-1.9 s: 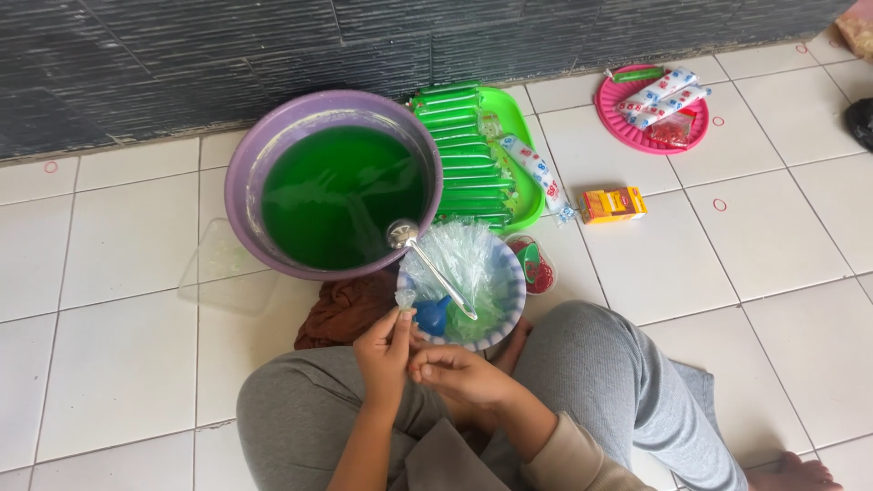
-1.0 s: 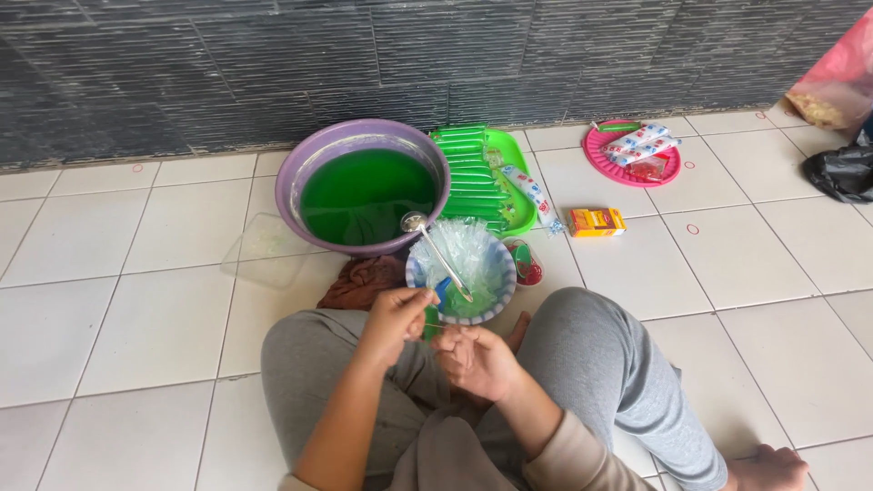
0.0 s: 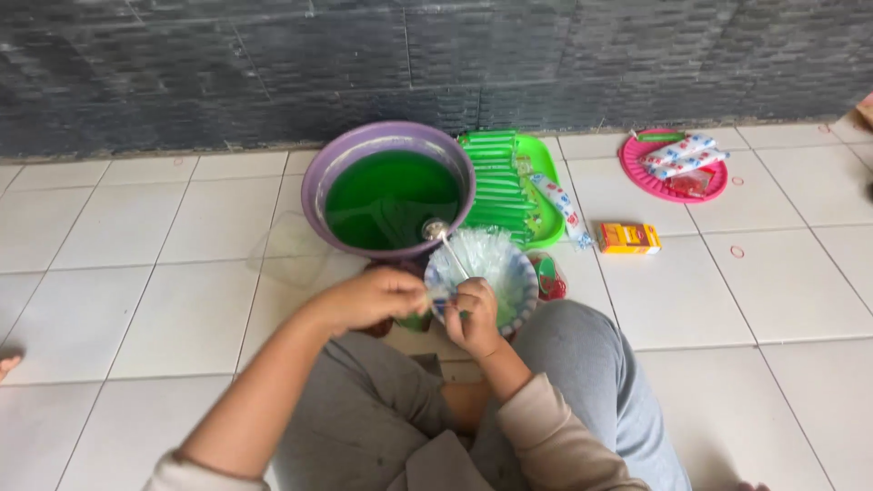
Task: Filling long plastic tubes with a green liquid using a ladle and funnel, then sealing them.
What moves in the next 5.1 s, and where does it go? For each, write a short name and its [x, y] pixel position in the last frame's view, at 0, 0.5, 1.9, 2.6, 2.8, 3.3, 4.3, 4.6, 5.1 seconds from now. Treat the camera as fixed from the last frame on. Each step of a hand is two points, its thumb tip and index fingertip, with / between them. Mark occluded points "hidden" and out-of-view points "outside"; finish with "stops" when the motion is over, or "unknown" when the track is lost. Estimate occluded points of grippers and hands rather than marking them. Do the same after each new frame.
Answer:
sealed green ice-pop tube: [420, 314] [433, 317] [459, 277] [410, 277] [397, 271] [430, 313] [407, 287] [418, 288] [418, 280]
left hand: [422, 298]/[428, 310] [439, 283]/[435, 299] [447, 254]/[444, 269] [398, 257]/[404, 263] [418, 287]/[415, 299] [429, 306]/[426, 313] [414, 281]/[415, 276] stops
right hand: [449, 301]/[457, 307] [432, 310]/[430, 301] [460, 279]/[469, 289] [457, 267]/[423, 264] [446, 274]/[419, 276] [427, 300]/[432, 309] [415, 294]/[416, 286] [424, 295]/[423, 291] [421, 282]/[422, 282]

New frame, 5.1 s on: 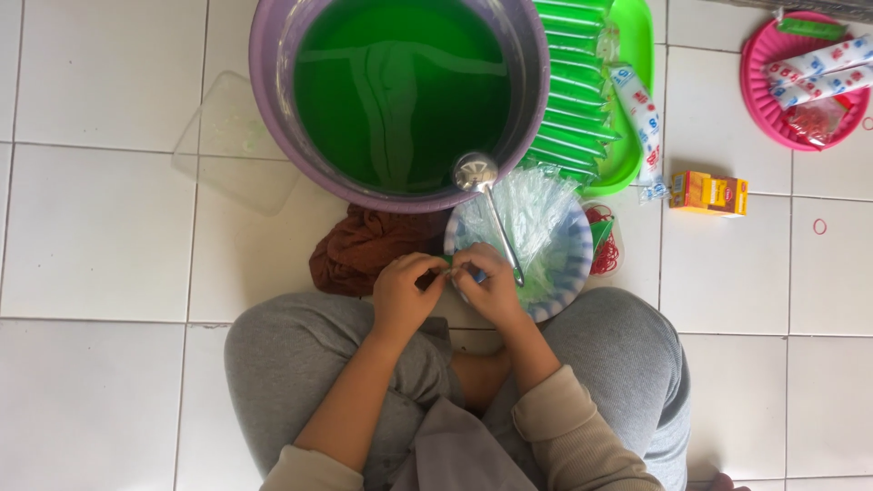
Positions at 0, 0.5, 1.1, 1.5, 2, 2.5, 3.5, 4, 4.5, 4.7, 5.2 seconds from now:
clear plastic tube sleeve: hidden hidden hidden hidden hidden hidden hidden [553, 240] [435, 265] [416, 244] [436, 255]
blue plastic funnel: [476, 273] [476, 273] [476, 273] [476, 273] [476, 273] [476, 273] [476, 273] [476, 273] [476, 273] [467, 264] [524, 265]
left hand: [441, 273]/[447, 264] [424, 280]/[424, 262] [429, 293]/[434, 292] [440, 338]/[440, 327] [440, 335]/[423, 305] [325, 333]/[275, 323] [370, 304]/[339, 285] [429, 261]/[426, 262] [437, 264]/[461, 235] [427, 241]/[433, 231] [444, 248]/[450, 242]
right hand: [450, 268]/[452, 269] [435, 276]/[439, 244] [565, 116]/[560, 94] [485, 272]/[480, 270] [418, 424]/[437, 384] [433, 440]/[418, 438] [569, 240]/[562, 239] [545, 235]/[551, 232] [429, 276]/[442, 261] [452, 279]/[472, 250] [551, 252]/[513, 233]

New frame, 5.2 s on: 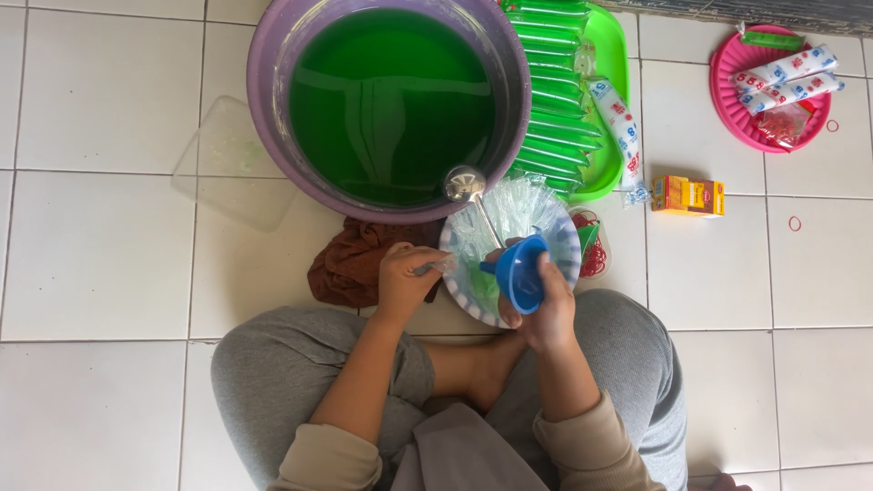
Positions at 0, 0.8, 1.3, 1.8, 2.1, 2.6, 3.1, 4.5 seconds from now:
clear plastic tube sleeve: [435, 266] [443, 273] [410, 276] [397, 268] [389, 262] [375, 253] [388, 242] [394, 255]
blue plastic funnel: [520, 273] [486, 266] [448, 268] [404, 254] [397, 240] [378, 197] [415, 203] [390, 207]
metal ladle: [484, 218] [484, 218] [484, 218] [503, 220] [493, 202] [472, 184] [518, 175] [479, 177]
left hand: [443, 259]/[449, 254] [455, 271]/[457, 259] [430, 268]/[431, 266] [390, 258]/[389, 274] [393, 255]/[388, 261] [382, 222]/[377, 240] [405, 222]/[402, 214] [395, 222]/[384, 249]
right hand: [544, 259]/[508, 242] [497, 251]/[475, 254] [455, 250]/[469, 253] [527, 247]/[525, 247] [528, 218]/[512, 211] [469, 198]/[467, 195] [558, 179]/[542, 190] [487, 189]/[485, 190]

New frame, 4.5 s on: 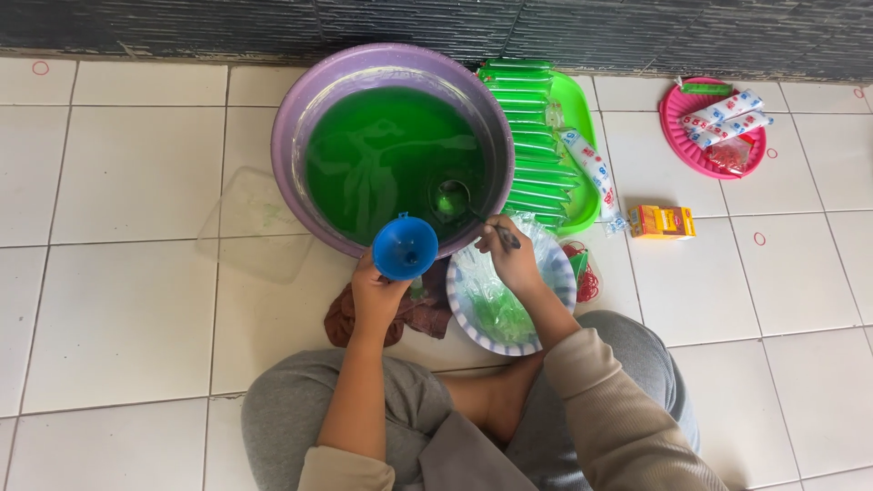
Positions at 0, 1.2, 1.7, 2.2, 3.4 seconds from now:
metal ladle: [477, 218] [472, 262] [502, 203] [484, 215] [501, 220]
left hand: [413, 259]/[405, 283] [411, 255]/[406, 246] [411, 255]/[410, 259] [412, 255]/[409, 268] [412, 257]/[409, 270]
right hand: [487, 227]/[485, 228] [499, 304]/[493, 300] [528, 253]/[514, 254] [498, 219]/[494, 224] [555, 232]/[543, 238]

